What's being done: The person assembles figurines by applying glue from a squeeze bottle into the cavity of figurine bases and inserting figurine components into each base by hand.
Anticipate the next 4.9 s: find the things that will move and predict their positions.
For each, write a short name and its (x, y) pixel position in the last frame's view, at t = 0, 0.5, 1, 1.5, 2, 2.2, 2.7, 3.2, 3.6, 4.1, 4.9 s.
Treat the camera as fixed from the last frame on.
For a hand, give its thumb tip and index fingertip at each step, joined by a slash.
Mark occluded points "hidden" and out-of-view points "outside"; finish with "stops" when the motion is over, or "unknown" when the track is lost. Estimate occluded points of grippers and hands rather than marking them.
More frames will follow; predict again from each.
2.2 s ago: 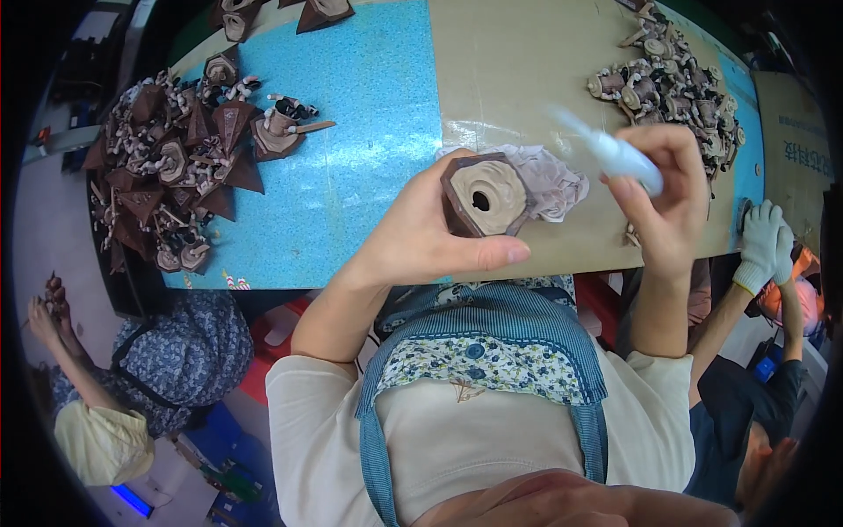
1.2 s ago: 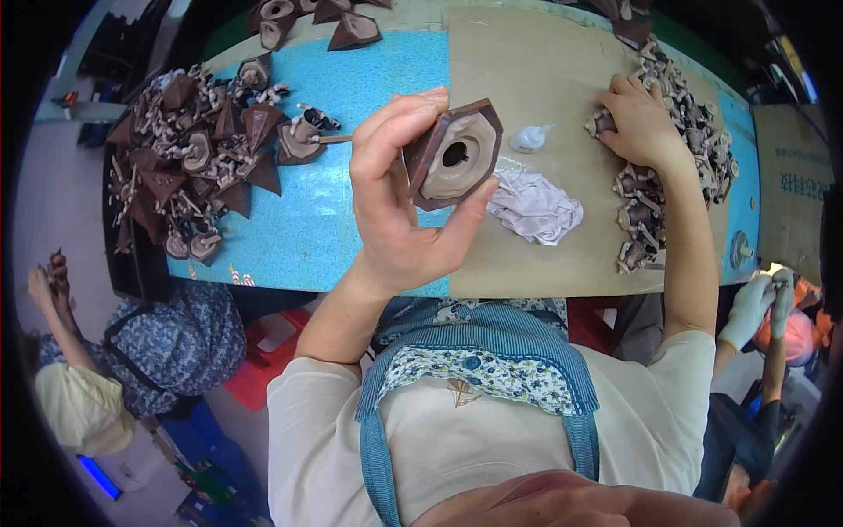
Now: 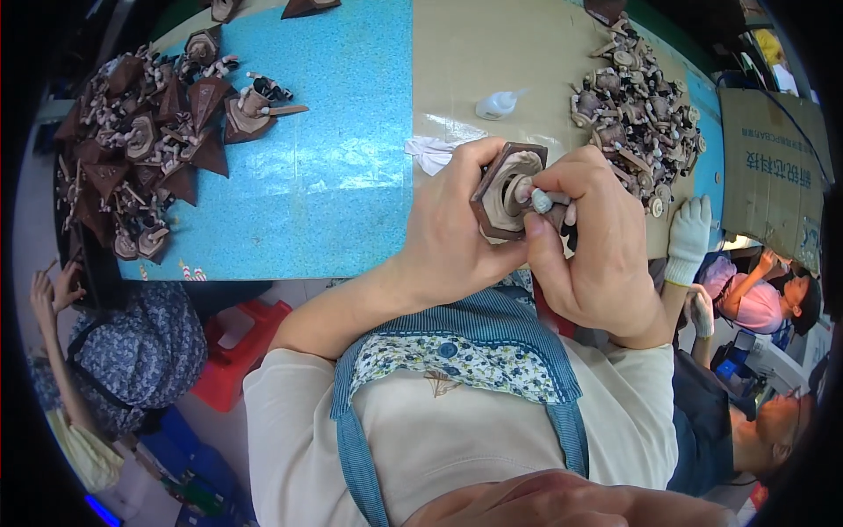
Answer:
glue squeeze bottle: (497, 104) (497, 104) (497, 104) (497, 104) (481, 115) (477, 116) (537, 100) (578, 116) (613, 125) (603, 175) (536, 197)
brown faceted figurine base: (508, 192) (519, 219) (505, 202) (377, 124) (252, 51) stops
small character figure: (544, 202) (546, 229) (542, 203) (421, 104) (353, 72) (329, 62) (276, 44) stops
brown faceted figurine base: hidden hidden hidden hidden hidden hidden outside outside outside (451, 176) (457, 193)
left hand: (546, 229)/(511, 149) (543, 242)/(536, 172) (542, 261)/(537, 176) (402, 159)/(386, 82) outside outside outside outside outside (488, 223)/(454, 118) (495, 249)/(471, 154)
right hand: (541, 217)/(546, 182) (542, 244)/(553, 221) (578, 222)/(551, 180) (583, 167)/(592, 98) (471, 133)/(468, 105) (469, 134)/(465, 104) (523, 104)/(530, 64) (554, 122)/(567, 79) (586, 130)/(597, 92) (573, 198)/(592, 152) (546, 229)/(555, 186)

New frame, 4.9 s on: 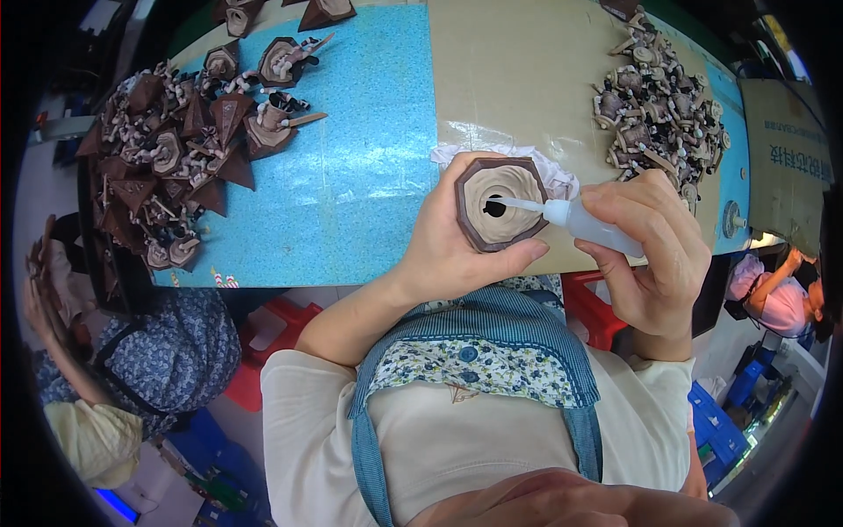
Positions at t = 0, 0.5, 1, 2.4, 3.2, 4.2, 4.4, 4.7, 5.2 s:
glue squeeze bottle: (590, 224) (601, 206) (529, 96) (519, 99) (519, 99) (519, 99) (519, 99) (519, 99) (550, 106)
brown faceted figurine base: (501, 203) (497, 198) (445, 162) (437, 137) (540, 215) (526, 235) (486, 212) (318, 87) (290, 89)
small character figure: hidden hidden hidden (614, 102) (584, 231) (548, 236) (529, 191) (344, 76) (341, 81)
left hand: (538, 257)/(512, 163) (534, 243)/(506, 169) (470, 205)/(442, 110) (517, 174)/(382, 107) (559, 269)/(555, 174) (535, 298)/(559, 217) (490, 255)/(507, 172) (334, 72)/(332, 20) outside
right hand: (587, 238)/(597, 199) (589, 219)/(604, 177) (521, 112)/(523, 81) (606, 112)/(617, 87) (578, 249)/(583, 218) (570, 244)/(548, 215) (580, 210)/(553, 187) (542, 145)/(553, 75) (535, 123)/(541, 87)

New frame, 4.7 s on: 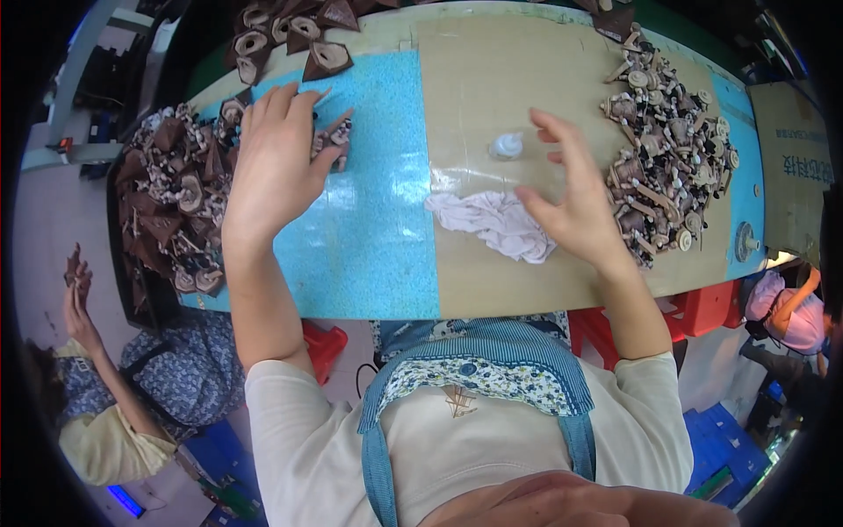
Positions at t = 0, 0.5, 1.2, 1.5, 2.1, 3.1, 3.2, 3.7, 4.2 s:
glue squeeze bottle: (507, 145) (535, 150) (562, 256) (544, 271) (577, 190) (525, 159) stops
brown faceted figurine base: (317, 145) (293, 148) stops
brown faceted figurine base: hidden hidden (467, 245) (470, 249) (458, 245) (449, 206) (441, 206) (357, 198) (298, 224)
small character figure: hidden hidden hidden hidden hidden (624, 167) (627, 169) (641, 155) (621, 175)
left hand: (329, 132)/(322, 84) outside (502, 297)/(487, 211) (506, 299)/(488, 216) (487, 292)/(468, 217) (482, 220)/(416, 182) (479, 210)/(398, 192) (445, 167)/(284, 218) (424, 172)/(220, 241)
right hand: (530, 188)/(535, 118) (522, 167)/(526, 130) (557, 272)/(566, 233) (552, 282)/(551, 248) (569, 209)/(577, 164) (629, 174)/(635, 140) (626, 174)/(633, 136) (636, 168)/(649, 135) (615, 197)/(627, 163)

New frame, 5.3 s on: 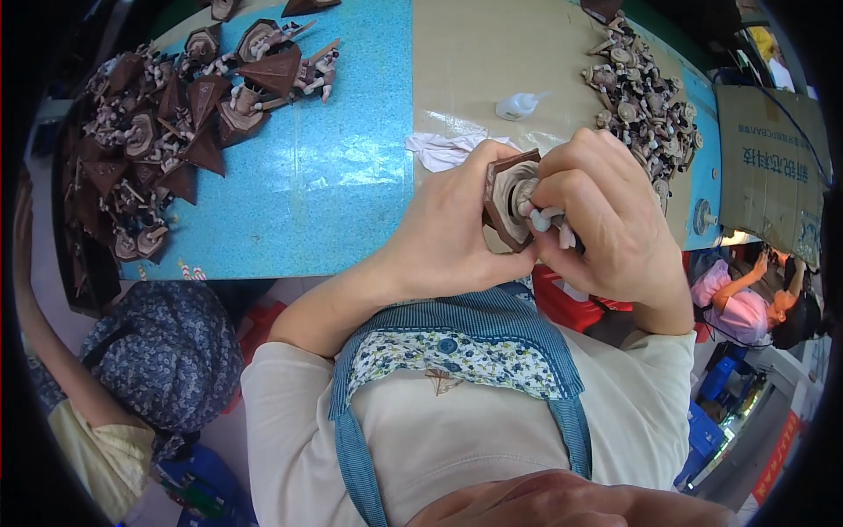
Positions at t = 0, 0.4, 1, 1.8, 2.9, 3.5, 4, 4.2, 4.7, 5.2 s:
brown faceted figurine base: (511, 200) (514, 224) (504, 209) (481, 187) (443, 196) (456, 210) (144, 115) (154, 85) stops
small character figure: (547, 219) (544, 248) (544, 200) (522, 181) (474, 182) (476, 198) (167, 84) (176, 64) stops
left hand: (538, 249)/(524, 162) (532, 268)/(530, 183) (530, 273)/(534, 180) (523, 231)/(492, 147) (476, 246)/(461, 157) (471, 262)/(476, 169) (173, 103)/(143, 66) (286, 8)/outside outside outside
right hand: (551, 231)/(550, 200) (541, 258)/(563, 231) (546, 224)/(536, 180) (509, 190)/(523, 150) (471, 194)/(485, 165) (479, 213)/(474, 179) (537, 158)/(583, 101) (511, 143)/(538, 88) (503, 137)/(512, 111) (502, 136)/(510, 112)

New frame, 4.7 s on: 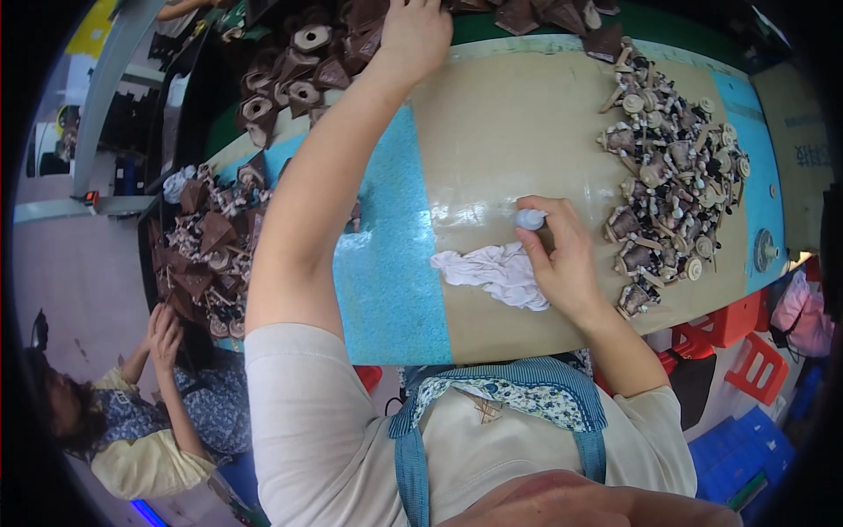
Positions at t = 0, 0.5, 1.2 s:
glue squeeze bottle: (529, 219) (526, 224) (576, 251)
brown faceted figurine base: hidden (415, 11) (462, 241)
left hand: (430, 36)/(429, 19) (412, 32)/(427, 21) (488, 274)/(450, 205)
right hand: (522, 234)/(525, 207) (520, 235)/(524, 209) (570, 252)/(578, 206)

